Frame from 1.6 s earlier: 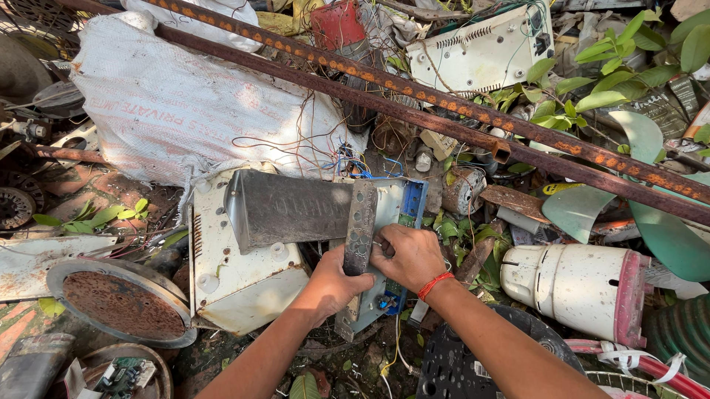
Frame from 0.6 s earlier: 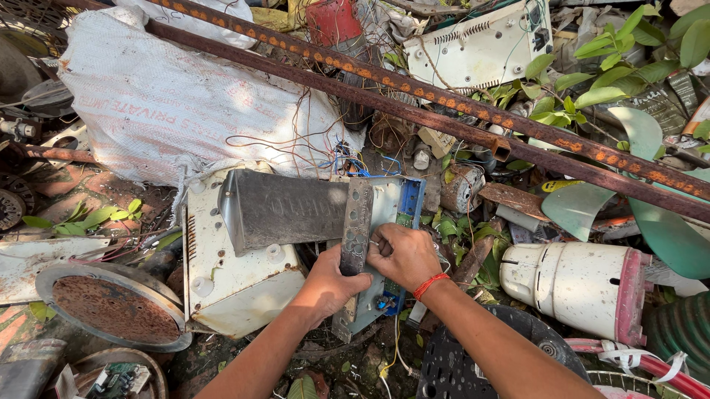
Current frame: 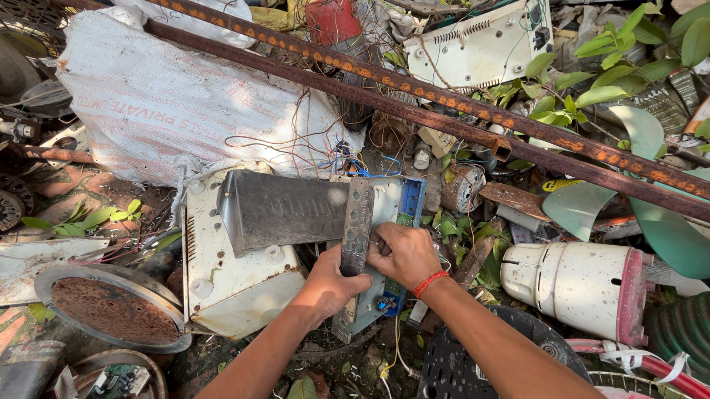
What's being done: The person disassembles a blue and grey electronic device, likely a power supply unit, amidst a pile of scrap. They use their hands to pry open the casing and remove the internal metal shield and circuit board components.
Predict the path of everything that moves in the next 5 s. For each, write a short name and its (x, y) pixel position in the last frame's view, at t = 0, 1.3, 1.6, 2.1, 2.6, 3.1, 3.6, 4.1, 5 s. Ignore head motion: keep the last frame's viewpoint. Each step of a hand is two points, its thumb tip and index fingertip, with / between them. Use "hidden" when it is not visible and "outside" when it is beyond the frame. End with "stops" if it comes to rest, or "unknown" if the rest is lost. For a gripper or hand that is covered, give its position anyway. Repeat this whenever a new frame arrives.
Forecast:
left hand: (369, 281)/(368, 264) (373, 270)/(373, 255) (372, 272)/(371, 260) (374, 276)/(371, 263) (378, 272)/(376, 258) (377, 269)/(375, 258) (377, 269)/(376, 256) stops
right hand: (374, 246)/(379, 242) (378, 242)/(381, 236) (378, 244)/(380, 238) (380, 246)/(389, 244) (383, 246)/(395, 242) (383, 247)/(391, 238) (379, 245)/(391, 238) (381, 242)/(392, 237) (376, 238)/(384, 233)

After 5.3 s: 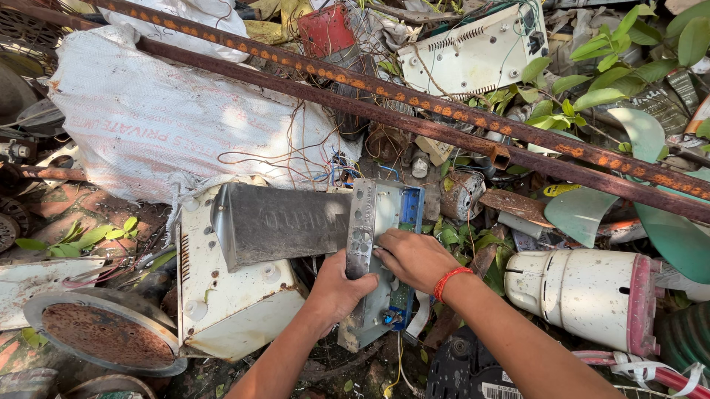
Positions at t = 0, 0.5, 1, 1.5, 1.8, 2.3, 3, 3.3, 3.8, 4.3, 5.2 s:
left hand: (375, 279)/(372, 265) (377, 279)/(374, 265) (378, 282)/(375, 268) (378, 283)/(375, 267) (377, 284)/(375, 267) (379, 285)/(375, 269) (380, 288)/(378, 268) stops
right hand: (380, 255)/(382, 247) (382, 249)/(385, 254) (394, 259)/(393, 254) (384, 263)/(395, 255) (380, 257)/(389, 260) (382, 254)/(385, 256) (384, 257)/(387, 252) (387, 260)/(392, 253) (386, 259)/(392, 255) (382, 259)/(387, 252) (382, 260)/(390, 257)

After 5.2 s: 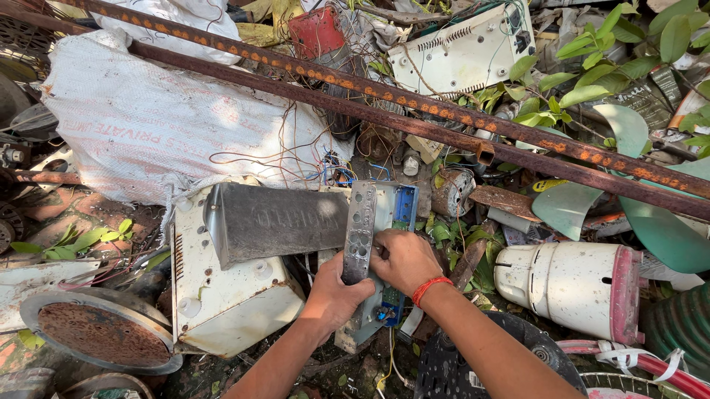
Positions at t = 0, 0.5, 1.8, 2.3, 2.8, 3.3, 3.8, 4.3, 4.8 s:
grey metal device chassis with blue panel and circuit board: (376, 262) (372, 262) (374, 262) (371, 263) (375, 262) (377, 261) (381, 264) (405, 268) (414, 264)
left hand: (372, 285)/(370, 267) (367, 285)/(366, 269) (369, 285)/(369, 267) (366, 285)/(366, 265) (369, 286)/(369, 262) (371, 283)/(369, 257) (374, 260)/(373, 241) (385, 251)/(383, 255) (355, 244)/(360, 258)
right hand: (372, 254)/(380, 250) (368, 253)/(373, 248) (370, 251)/(377, 256) (370, 252)/(374, 259) (371, 250)/(376, 258) (386, 234)/(387, 253) (375, 241)/(383, 251) (412, 242)/(406, 249) (426, 239)/(422, 247)

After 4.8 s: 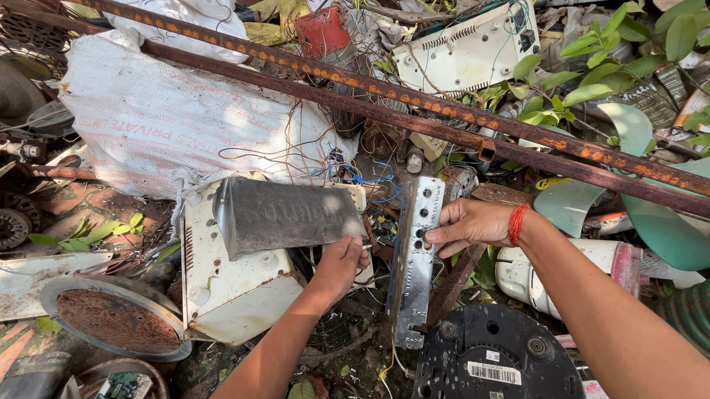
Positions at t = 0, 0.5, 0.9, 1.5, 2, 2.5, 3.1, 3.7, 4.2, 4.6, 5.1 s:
grey metal device chassis with blue panel and circuit board: (417, 260) (383, 254) (370, 254) (372, 248) (383, 248) (382, 251) (386, 252) (387, 251) (390, 254) stops
left hand: (360, 240)/(365, 254) (347, 260)/(343, 258) (333, 239)/(334, 249) (370, 257)/(367, 252) (381, 258)/(370, 252) (380, 263)/(367, 256) (378, 264)/(370, 259) (382, 264)/(370, 256) (384, 268)/(374, 262) stops
right hand: (429, 235)/(425, 244) (376, 229)/(386, 240) (349, 225)/(361, 236) (358, 215)/(365, 237) (389, 263)/(390, 253) (389, 264)/(389, 259) (395, 266)/(397, 260) (394, 265)/(397, 260) (393, 268)/(407, 257) (396, 269)/(409, 191) (398, 270)/(407, 184)

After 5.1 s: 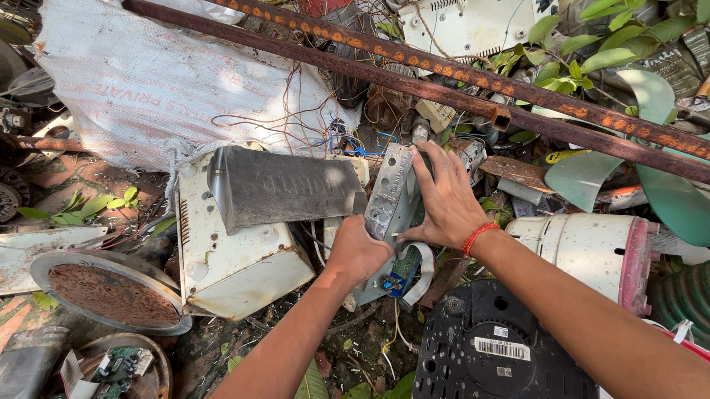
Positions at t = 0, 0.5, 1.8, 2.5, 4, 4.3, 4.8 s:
grey metal device chassis with blue panel and circuit board: (395, 227) (401, 226) (388, 230) (386, 227) (358, 239) (362, 237) (376, 236)
left hand: (388, 245)/(379, 237) (396, 244)/(385, 236) (380, 249)/(368, 237) (379, 248)/(369, 237) (350, 271)/(352, 251) (352, 270)/(351, 253) (362, 264)/(353, 246)
right hand: (403, 243)/(413, 151) (409, 242)/(436, 153) (404, 248)/(402, 154) (394, 253)/(401, 152) (376, 274)/(331, 184) (378, 264)/(340, 183) (389, 247)/(385, 188)

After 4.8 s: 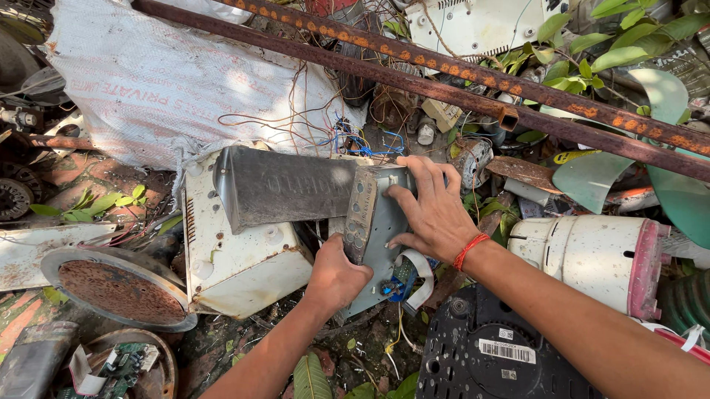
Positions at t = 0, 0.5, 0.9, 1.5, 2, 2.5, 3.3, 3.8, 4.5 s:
grey metal device chassis with blue panel and circuit board: (380, 238) (384, 232) (387, 236) (375, 235) (379, 234) (391, 237) (401, 235) (400, 232) (406, 234)
left hand: (366, 267)/(357, 248) (371, 255)/(362, 243) (373, 258)/(363, 245) (363, 255)/(357, 244) (365, 253)/(359, 243) (372, 258)/(360, 247) (380, 252)/(373, 244) (375, 248)/(370, 241) (386, 256)/(376, 242)
right hand: (393, 249)/(390, 191) (400, 240)/(395, 178) (395, 257)/(397, 181) (379, 258)/(372, 168) (385, 260)/(394, 231) (400, 248)/(401, 244) (397, 257)/(404, 246) (403, 245)/(405, 240) (411, 235)/(415, 229)

